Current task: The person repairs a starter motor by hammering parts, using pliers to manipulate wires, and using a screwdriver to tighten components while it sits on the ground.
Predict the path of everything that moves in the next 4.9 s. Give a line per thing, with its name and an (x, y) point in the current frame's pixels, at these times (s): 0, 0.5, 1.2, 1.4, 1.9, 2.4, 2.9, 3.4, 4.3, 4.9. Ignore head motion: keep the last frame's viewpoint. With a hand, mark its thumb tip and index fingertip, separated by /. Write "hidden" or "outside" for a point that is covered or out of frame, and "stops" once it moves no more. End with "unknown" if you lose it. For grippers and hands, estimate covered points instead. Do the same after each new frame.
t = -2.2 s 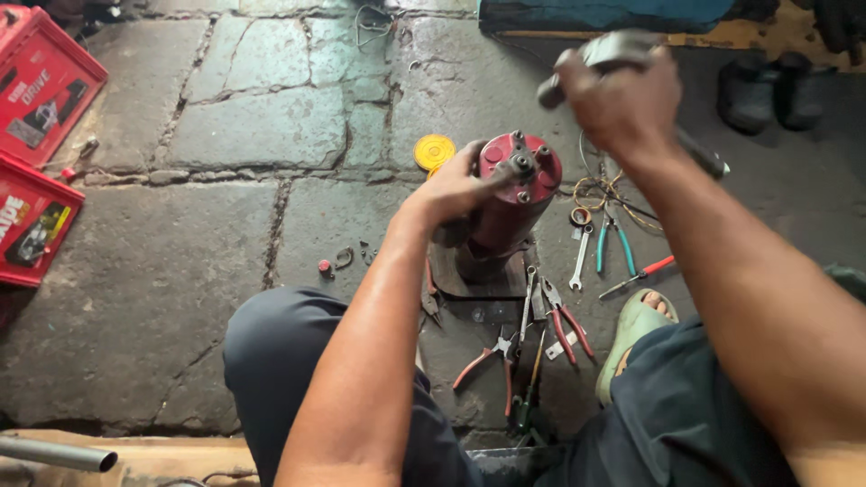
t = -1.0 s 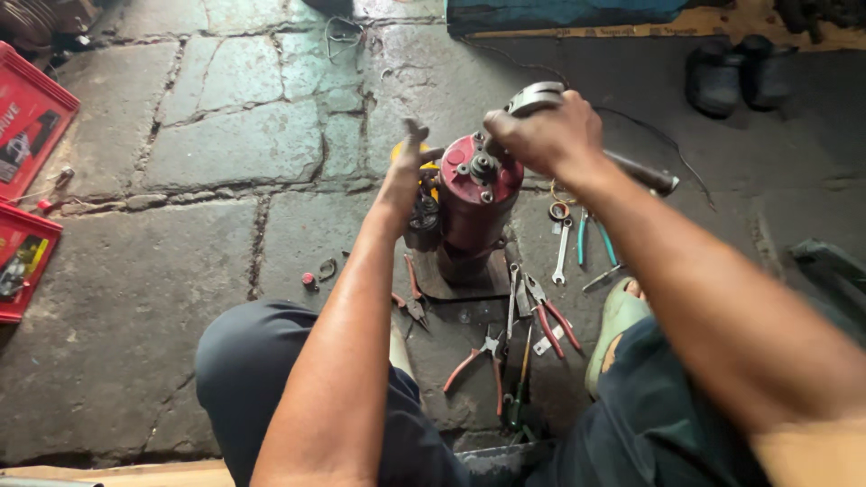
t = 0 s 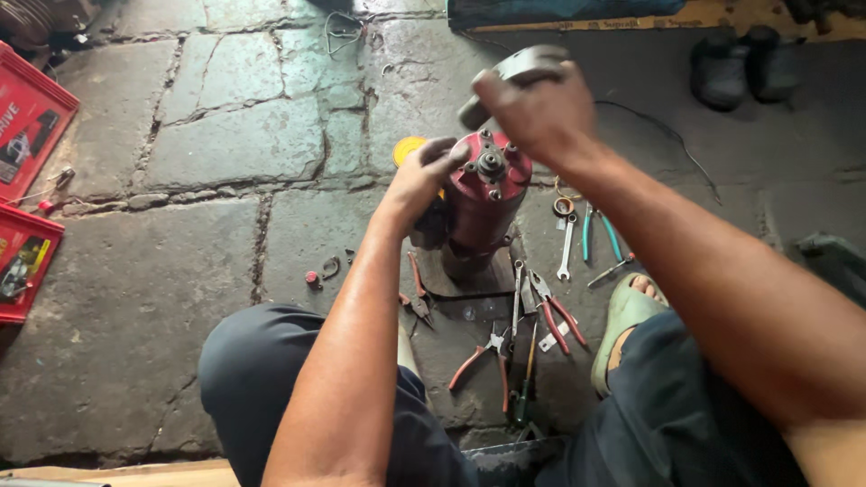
steel claw hammer: (541, 92) (604, 60) (557, 138) (555, 92) (604, 112) (604, 126) (560, 145) (558, 135) (608, 123) (528, 119)
left hand: (459, 146)/(463, 141) (466, 150)/(470, 143) (455, 149)/(463, 140) (454, 145)/(465, 136) (465, 156)/(462, 135) (468, 158)/(466, 135) (446, 171)/(460, 147) (448, 153)/(461, 144) (469, 161)/(469, 149) (442, 157)/(453, 150)
right hand: (483, 82)/(483, 113) (567, 29)/(551, 64) (461, 129)/(498, 131) (485, 69)/(492, 91) (522, 86)/(534, 111) (519, 98)/(545, 115) (458, 137)/(492, 136) (462, 129)/(494, 132) (498, 122)/(535, 125) (454, 96)/(469, 119)

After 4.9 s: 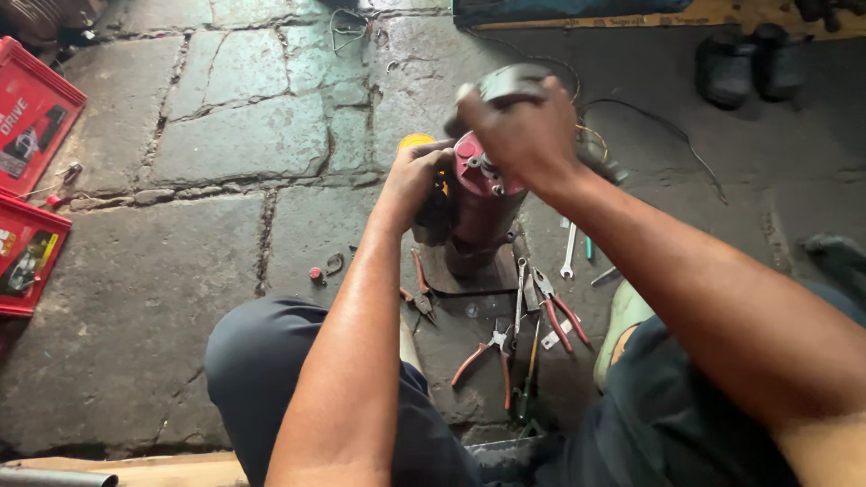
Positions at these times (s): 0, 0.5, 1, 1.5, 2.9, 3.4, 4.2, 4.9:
steel claw hammer: (534, 115) (597, 113) (585, 82) (558, 140) (606, 121) (553, 137) (607, 123) (602, 117)
left hand: (447, 154)/(458, 147) (470, 160)/(470, 147) (472, 159)/(472, 147) (451, 148)/(459, 151) (472, 162)/(473, 150) (456, 151)/(466, 146) (479, 165)/(476, 145) (447, 135)/(467, 143)
right hand: (461, 90)/(476, 114) (504, 97)/(527, 117) (554, 59)/(553, 58) (455, 132)/(500, 141) (495, 130)/(533, 131) (474, 123)/(502, 136) (527, 111)/(539, 125) (517, 97)/(538, 98)

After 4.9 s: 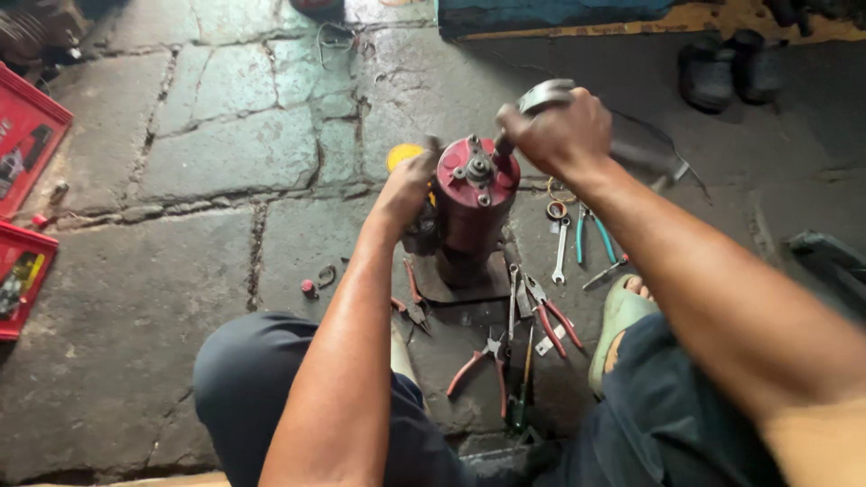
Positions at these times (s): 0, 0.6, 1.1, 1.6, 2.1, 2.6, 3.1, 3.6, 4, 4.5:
steel claw hammer: (589, 124) (542, 86) (536, 150) (599, 147) (595, 115) (555, 120) (586, 65) (568, 97) (560, 87) (538, 137)
left hand: (436, 145)/(457, 153) (424, 149)/(450, 157) (409, 137)/(453, 152) (443, 150)/(453, 147) (454, 164)/(457, 161) (451, 157)/(462, 163) (426, 144)/(455, 150) (438, 147)/(432, 136) (400, 136)/(414, 136) (401, 135)/(424, 138)
right hand: (504, 108)/(525, 108) (504, 73)/(510, 109) (448, 130)/(476, 141) (512, 114)/(540, 120) (505, 99)/(527, 109) (469, 103)/(490, 123) (554, 49)/(550, 78) (525, 79)/(533, 108) (532, 65)/(523, 97) (448, 118)/(463, 128)

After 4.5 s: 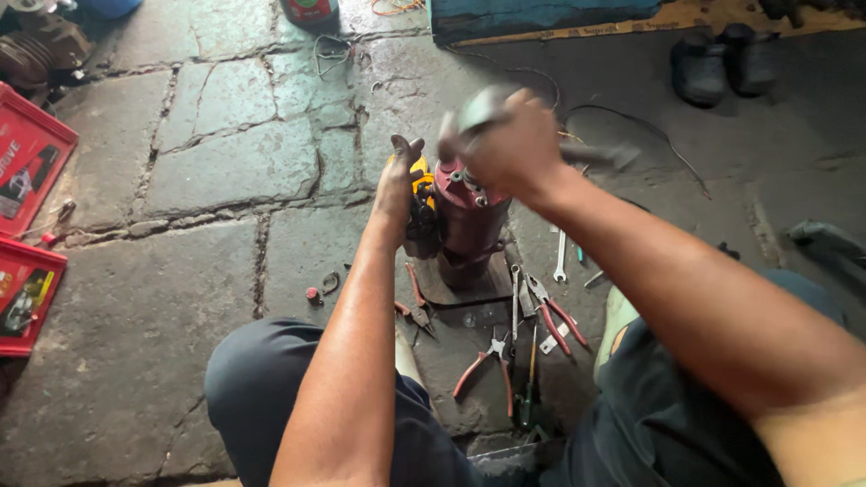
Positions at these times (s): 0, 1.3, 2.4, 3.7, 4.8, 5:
steel claw hammer: (528, 135) (594, 239) (533, 277) (498, 281) stops
left hand: (397, 140)/(421, 142) (486, 179)/(456, 137) (465, 176)/(431, 166) (351, 223)/(307, 174) (308, 226)/(293, 221) (338, 286)/(332, 283)
right hand: (440, 120)/(456, 129) (586, 207)/(595, 206) (540, 322)/(551, 308) (478, 326)/(483, 319) (466, 286)/(469, 269) (476, 296)/(480, 283)

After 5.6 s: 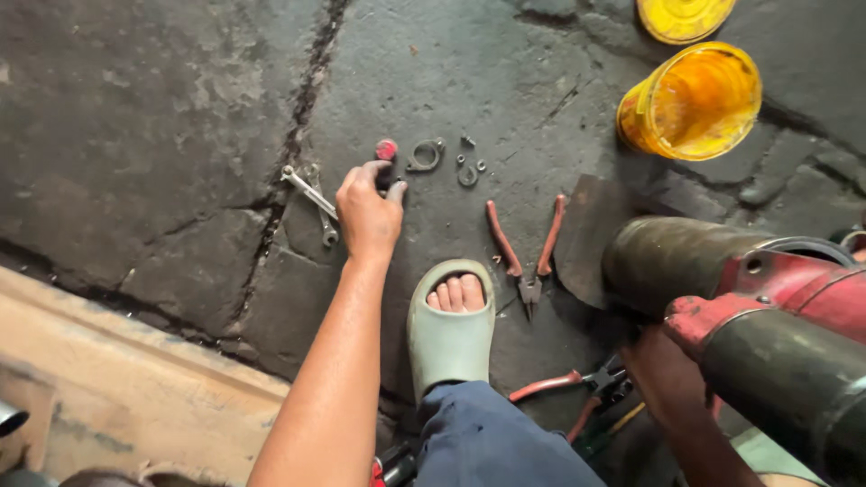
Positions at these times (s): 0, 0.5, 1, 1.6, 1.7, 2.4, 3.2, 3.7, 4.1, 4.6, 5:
small metal nut: (460, 158) (460, 158) (460, 158) (461, 159) hidden hidden hidden hidden hidden outside hidden
left hand: (403, 187)/(389, 172) (438, 191)/(431, 172) (455, 208)/(454, 195) (476, 180)/(473, 170) (480, 179)/(478, 166) (478, 190)/(480, 181) unknown
right hand: (627, 341)/(645, 332) (617, 335)/(633, 329) (620, 337)/(650, 339) (630, 344)/(651, 336) (631, 346)/(650, 336) (636, 352)/(651, 329) (806, 435)/(821, 369) unknown

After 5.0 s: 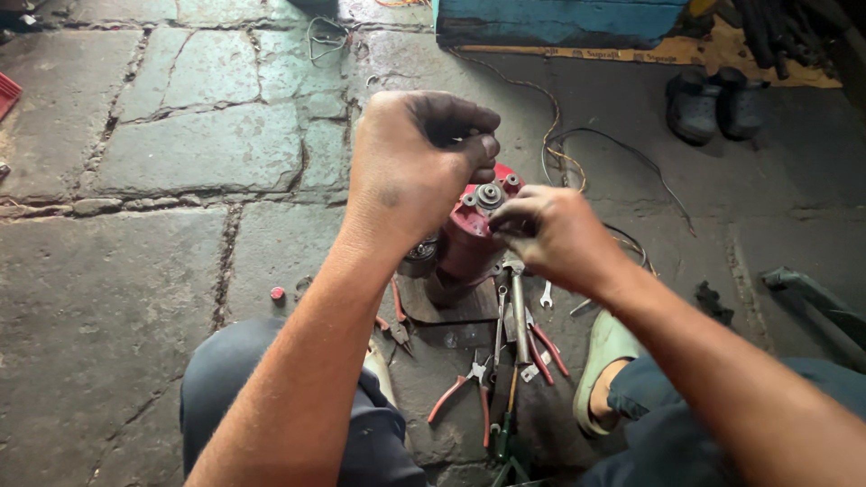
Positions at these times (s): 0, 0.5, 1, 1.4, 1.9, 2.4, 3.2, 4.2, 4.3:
small metal nut: hidden (504, 154) (489, 157) (480, 163) (480, 167) hidden hidden hidden hidden
left hand: (486, 143)/(492, 121) (488, 159)/(492, 144) (479, 156)/(484, 145) (455, 138)/(442, 135) (461, 159)/(466, 133) (466, 164)/(483, 134) (478, 163)/(472, 138) unknown
right hand: (501, 233)/(492, 218) (511, 169)/(498, 165) (498, 153)/(495, 161) (484, 155)/(489, 166) (497, 146)/(502, 155) (516, 139)/(516, 151) (572, 163)/(572, 165) (475, 347)/(487, 343) (457, 366)/(467, 359)

